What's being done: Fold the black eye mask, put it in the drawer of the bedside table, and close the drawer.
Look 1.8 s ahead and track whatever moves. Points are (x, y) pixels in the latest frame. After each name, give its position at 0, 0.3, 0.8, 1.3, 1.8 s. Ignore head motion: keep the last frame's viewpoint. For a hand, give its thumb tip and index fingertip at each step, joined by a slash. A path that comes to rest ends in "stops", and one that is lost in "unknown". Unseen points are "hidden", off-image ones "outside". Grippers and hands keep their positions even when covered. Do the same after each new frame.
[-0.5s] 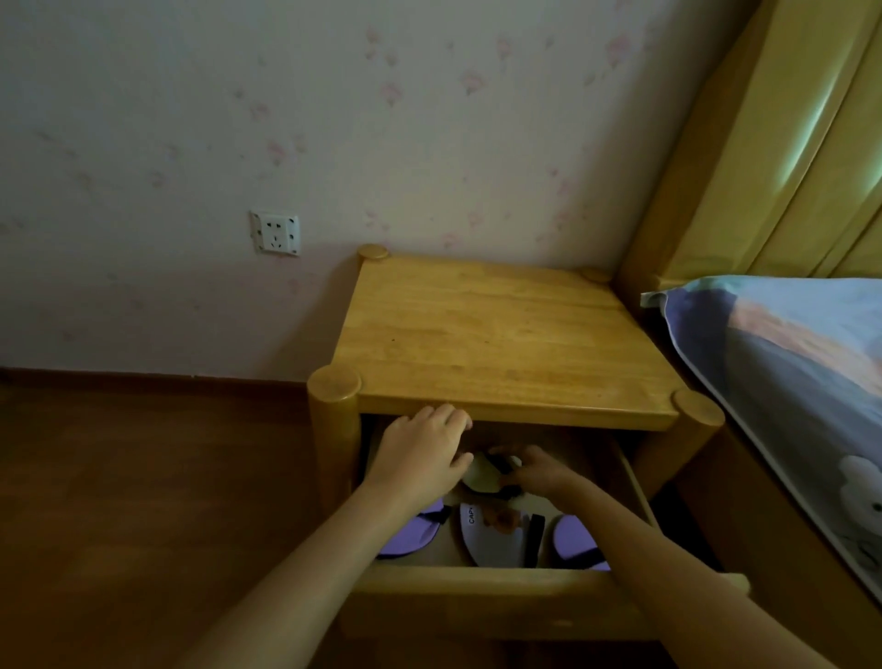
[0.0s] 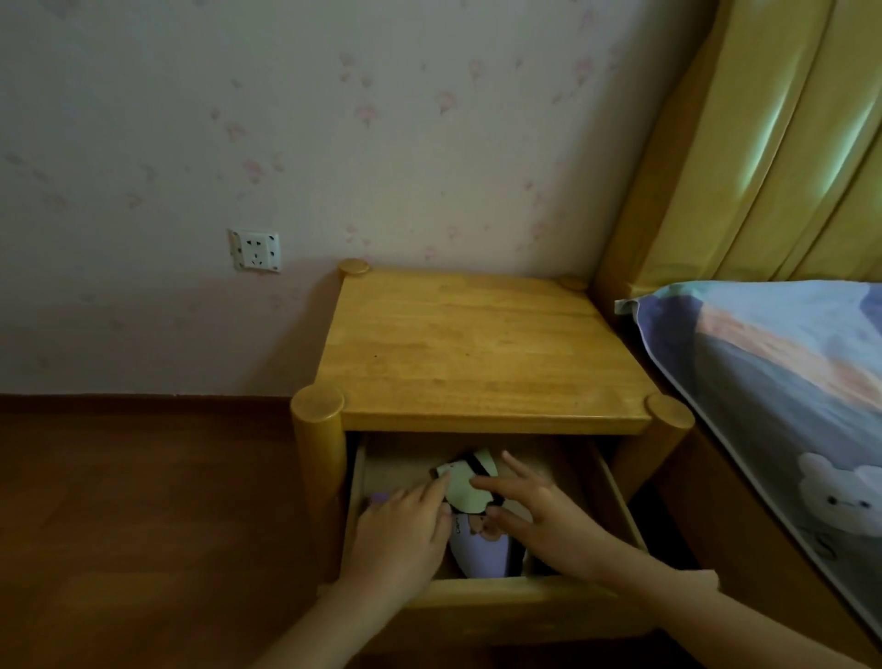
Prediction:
wooden bedside table drawer: (499, 607) (502, 600) (496, 531) (485, 493) (481, 463)
left hand: (454, 491)/(458, 449) (473, 483)/(465, 442) (475, 426)/(455, 401) stops
right hand: (486, 506)/(468, 473) (488, 508)/(476, 477) (483, 443)/(490, 405) (486, 402)/(490, 400) (485, 403)/(486, 391)

